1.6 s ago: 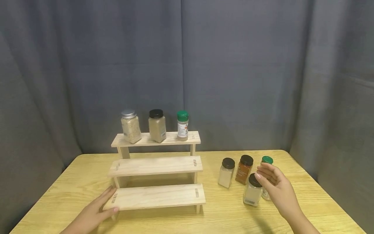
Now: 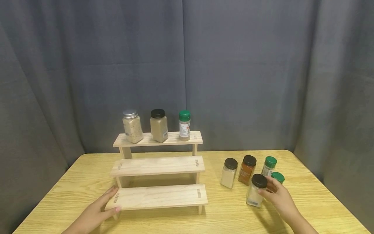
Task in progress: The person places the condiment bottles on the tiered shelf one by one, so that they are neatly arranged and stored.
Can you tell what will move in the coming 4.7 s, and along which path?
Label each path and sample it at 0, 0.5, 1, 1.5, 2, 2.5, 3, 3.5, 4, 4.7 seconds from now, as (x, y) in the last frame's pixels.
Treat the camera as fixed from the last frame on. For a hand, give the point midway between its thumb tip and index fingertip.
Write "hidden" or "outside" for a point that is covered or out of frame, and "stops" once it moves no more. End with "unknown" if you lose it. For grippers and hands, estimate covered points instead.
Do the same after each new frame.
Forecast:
square jar of pale powder with black lid and barcode label: (256, 190) (256, 191) (257, 190) (255, 188) (245, 183) (232, 176) (219, 170) (210, 165) (199, 159) (190, 154)
right hand: (256, 179) (252, 180) (254, 180) (253, 177) (244, 173) (231, 165) (218, 159) (209, 154) (199, 149) (191, 144)

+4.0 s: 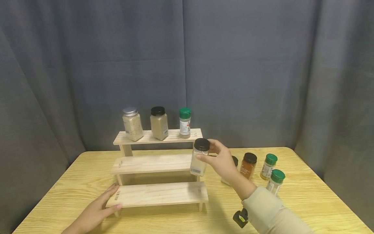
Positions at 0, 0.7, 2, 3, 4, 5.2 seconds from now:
square jar of pale powder with black lid and barcode label: (199, 157) (190, 152) (184, 148) stops
right hand: (200, 147) (191, 142) (186, 139) (190, 138) (209, 145) (254, 160)

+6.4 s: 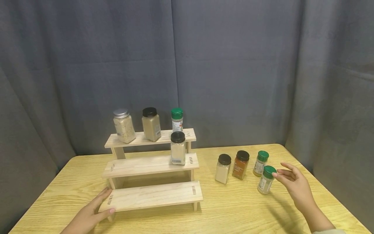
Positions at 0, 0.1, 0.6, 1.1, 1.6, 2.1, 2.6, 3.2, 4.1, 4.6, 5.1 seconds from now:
round shaker of pale seasoning with green cap: (266, 180) (266, 180) (266, 180) (266, 180) (266, 180) (267, 180) (267, 181) (267, 178) (259, 175) (245, 173) (233, 172)
right hand: (274, 164) (274, 165) (272, 168) (269, 168) (265, 168) (264, 168) (264, 168) (264, 165) (257, 162) (244, 161) (232, 160)

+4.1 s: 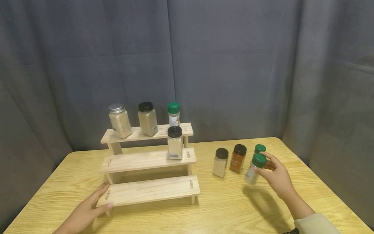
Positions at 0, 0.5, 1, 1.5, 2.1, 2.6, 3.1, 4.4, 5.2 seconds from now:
round shaker of pale seasoning with green cap: (255, 169) (242, 168) (229, 167) (211, 169) (194, 170) (184, 167) (169, 161) (151, 149) (150, 148)
right hand: (254, 157) (242, 155) (229, 154) (211, 156) (195, 156) (184, 152) (169, 148) (151, 137) (148, 138)

